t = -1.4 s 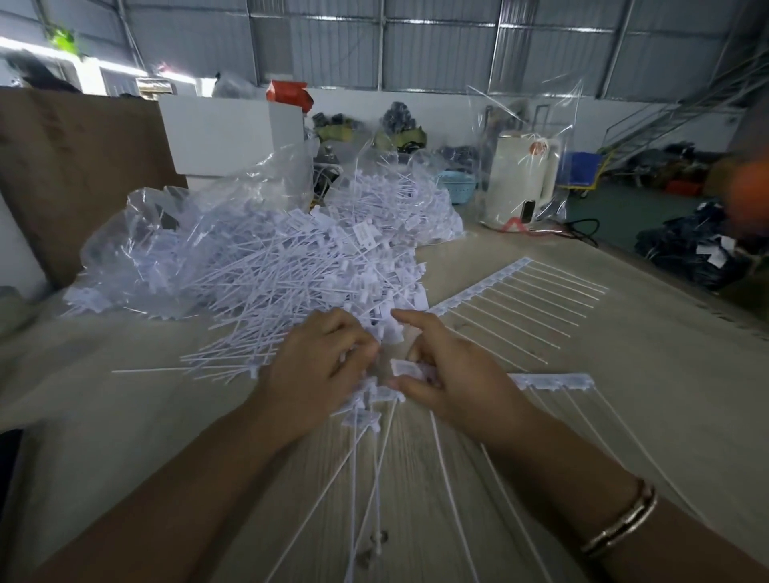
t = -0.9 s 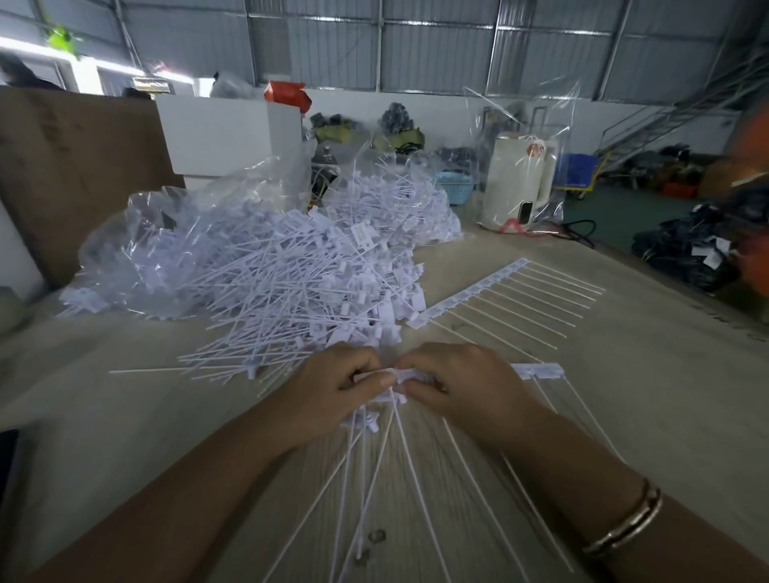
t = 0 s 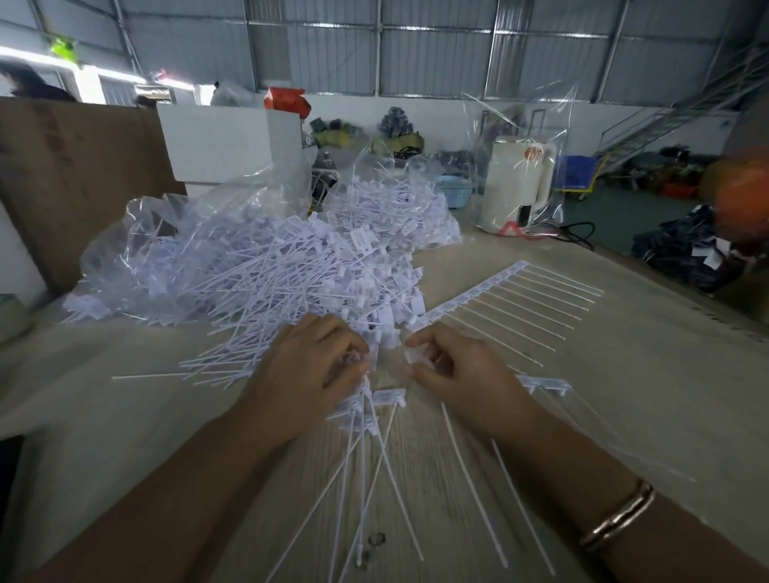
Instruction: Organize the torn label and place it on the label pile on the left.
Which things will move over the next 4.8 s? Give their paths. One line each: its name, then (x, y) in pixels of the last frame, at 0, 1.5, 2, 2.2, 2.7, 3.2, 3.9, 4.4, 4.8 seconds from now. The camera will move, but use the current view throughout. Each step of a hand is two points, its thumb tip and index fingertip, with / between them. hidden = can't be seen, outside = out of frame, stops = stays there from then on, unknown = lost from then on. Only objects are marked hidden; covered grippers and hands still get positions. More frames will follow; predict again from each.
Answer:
white label strip: (490, 375) (444, 385) (469, 371) (454, 384) (437, 385) (427, 378) (411, 361) (411, 368) (424, 359)
left hand: (365, 358)/(362, 359) (391, 368)/(376, 387) (357, 351)/(359, 363) (381, 356)/(371, 377) (387, 371)/(370, 390) (388, 350)/(371, 371) (378, 350)/(356, 371) (388, 350)/(368, 368) (374, 351)/(376, 350)
right hand: (400, 367)/(402, 349) (392, 374)/(394, 397) (413, 368)/(404, 342) (378, 392)/(381, 340) (394, 384)/(394, 378) (399, 359)/(401, 391) (392, 380)/(403, 354) (397, 360)/(390, 375) (398, 373)/(402, 357)

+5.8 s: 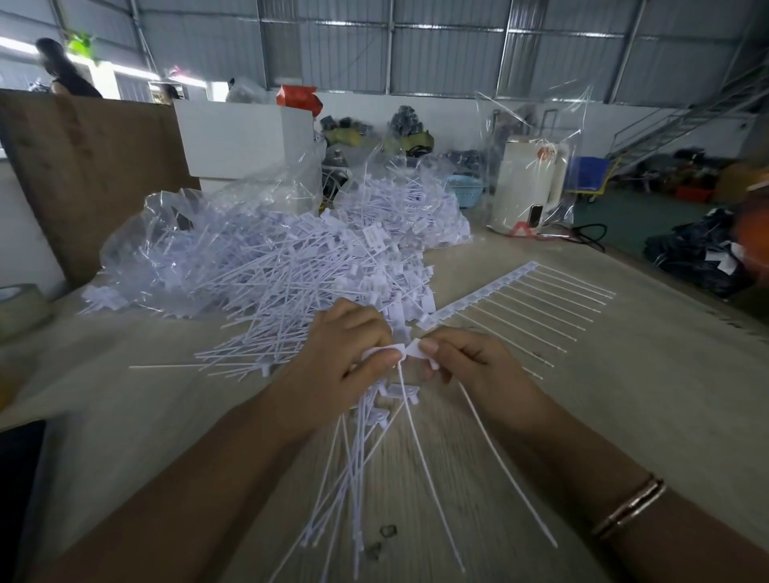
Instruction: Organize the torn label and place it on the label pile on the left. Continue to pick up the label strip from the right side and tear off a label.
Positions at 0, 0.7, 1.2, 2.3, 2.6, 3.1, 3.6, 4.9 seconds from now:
white label strip: (506, 297) (506, 297) (506, 297) (506, 297) (502, 279) (485, 291) (526, 376) (537, 377)
small bunch of white labels: (370, 421) (370, 421) (385, 393) hidden hidden hidden hidden hidden
left hand: (400, 345)/(385, 356) (390, 358)/(328, 394) (380, 408)/(379, 382) (407, 378)/(413, 358) (392, 353)/(407, 323) (418, 305)/(428, 299) (374, 358)/(366, 387) (429, 374)/(395, 386)
right hand: (417, 343)/(427, 380) (439, 339)/(441, 378) (477, 306)/(440, 343) (472, 306)/(461, 318) (446, 314)/(433, 288) (478, 296)/(454, 288) (395, 381)/(391, 364) (391, 388)/(404, 360)

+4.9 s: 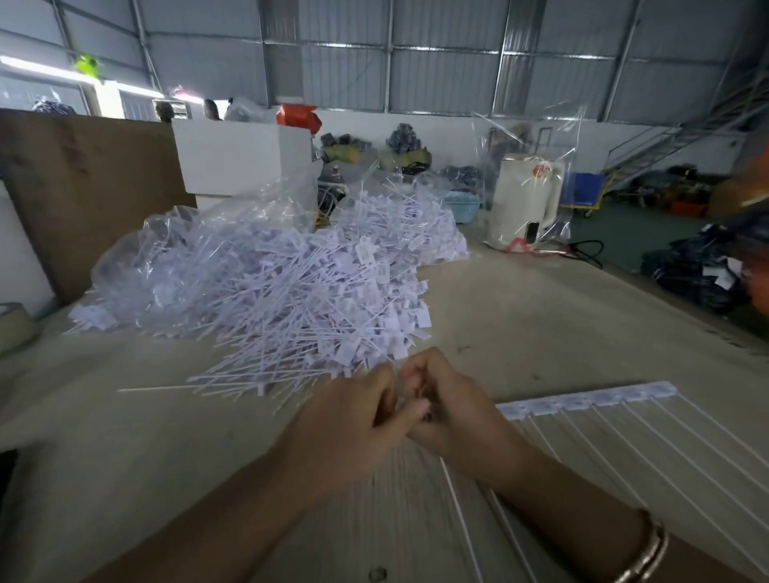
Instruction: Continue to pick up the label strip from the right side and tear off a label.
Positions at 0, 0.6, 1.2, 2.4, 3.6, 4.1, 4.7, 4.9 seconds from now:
white label strip: (541, 408) (537, 410) (557, 395) (511, 395) (526, 400) (521, 396) (501, 399) (498, 401)
left hand: (427, 401)/(392, 413) (396, 390)/(388, 410) (313, 286)/(319, 317) (396, 378)/(376, 416) (333, 228)/(311, 257) (442, 348)/(418, 391) (404, 382)/(392, 410) (401, 376)/(397, 399)
right hand: (387, 414)/(401, 385) (402, 399)/(400, 398) (455, 340)/(441, 346) (402, 400)/(408, 404) (410, 387)/(408, 389) (397, 397)/(404, 342) (417, 409)/(411, 388) (412, 389)/(411, 390)

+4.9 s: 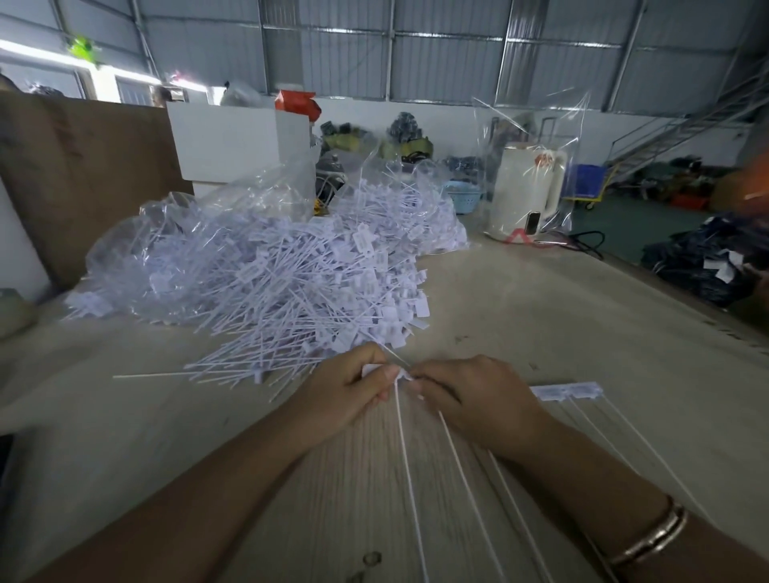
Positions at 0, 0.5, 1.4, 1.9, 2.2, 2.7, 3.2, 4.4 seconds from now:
white label strip: (493, 389) (524, 386) (476, 389) (493, 375) (492, 386) (471, 384) (455, 382) (446, 384)
left hand: (397, 364)/(392, 387) (328, 243)/(322, 262) (395, 371)/(399, 401) (288, 249)/(298, 278) (300, 239)/(267, 238) (407, 361)/(390, 405) (392, 338)/(382, 361) (399, 346)/(391, 371)
right hand: (407, 377)/(407, 379) (428, 361)/(418, 361) (411, 395)/(415, 384) (439, 335)/(431, 357) (399, 379)/(403, 382) (403, 392)/(403, 359) (427, 353)/(429, 375) (419, 363)/(422, 392)

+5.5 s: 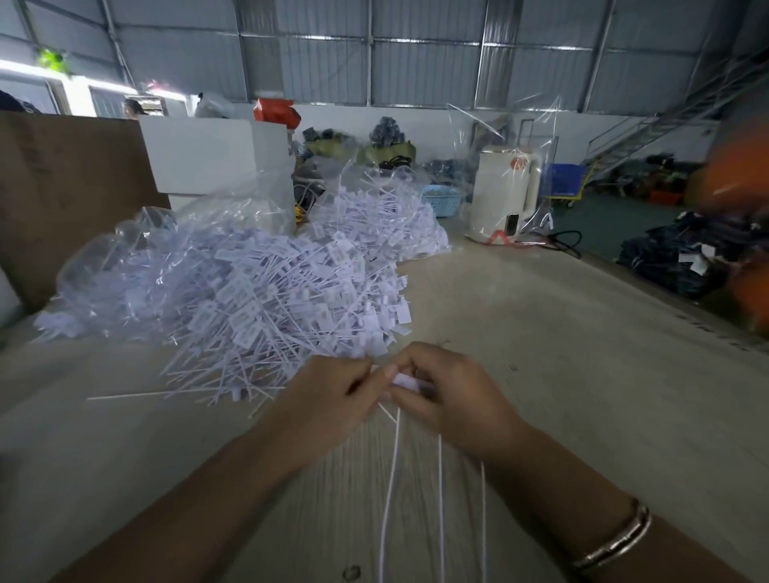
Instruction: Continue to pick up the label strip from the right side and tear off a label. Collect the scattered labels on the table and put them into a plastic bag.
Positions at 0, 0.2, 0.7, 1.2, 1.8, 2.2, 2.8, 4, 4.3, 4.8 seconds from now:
white label strip: (418, 385) (404, 381) (408, 375) (407, 374) (398, 370) (402, 378) (418, 376) hidden hidden hidden
large pile of white labels: (300, 308) (300, 308) (300, 308) (300, 308) (300, 308) (300, 308) (300, 308) (253, 284) (284, 290) (319, 295)
left hand: (400, 366)/(375, 408) (365, 356)/(362, 393) (369, 346)/(364, 365) (267, 298)/(244, 294) (370, 358)/(364, 394) (378, 373)/(366, 385) (272, 259)/(257, 252) (244, 337)/(227, 311) (250, 343)/(233, 308) (215, 285)/(226, 268)
right hand: (379, 389)/(382, 378) (392, 398)/(398, 376) (398, 360)/(397, 384) (380, 378)/(375, 367) (397, 392)/(395, 365) (400, 377)/(398, 400) (408, 382)/(406, 370) (266, 247)/(266, 248) (285, 334)/(316, 299) (328, 330)/(359, 300)

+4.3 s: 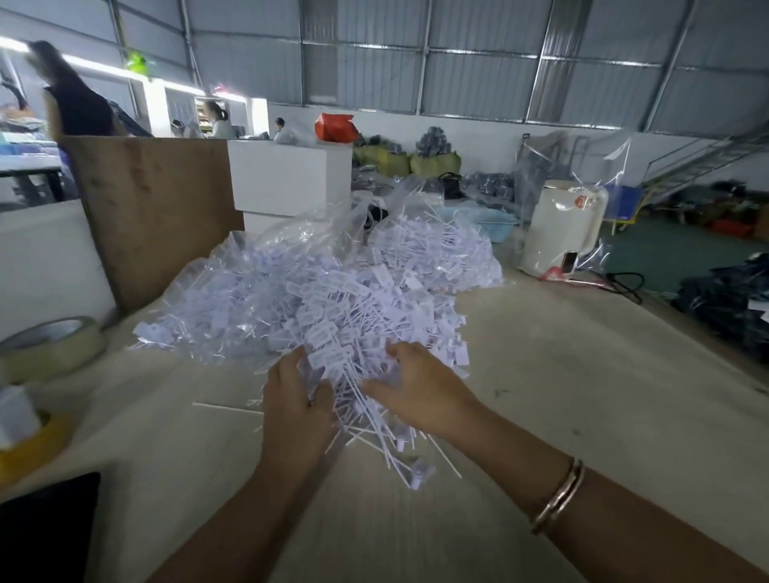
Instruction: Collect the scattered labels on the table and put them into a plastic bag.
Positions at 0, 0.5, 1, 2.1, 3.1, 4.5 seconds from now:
large pile of white labels: (367, 343) (389, 344) (385, 347) (394, 347) (460, 346) (463, 353)
clear plastic bag of labels: (234, 292) (234, 292) (263, 304) (267, 317) stops
left hand: (322, 380)/(308, 343) (302, 329)/(311, 311) (260, 344)/(273, 333) (371, 412)/(339, 379) (463, 387)/(433, 338) (405, 387)/(402, 360)
right hand: (357, 378)/(383, 341) (392, 372)/(421, 342) (416, 341)/(429, 345) (406, 380)/(443, 301) (488, 400)/(530, 342) (530, 350)/(521, 349)

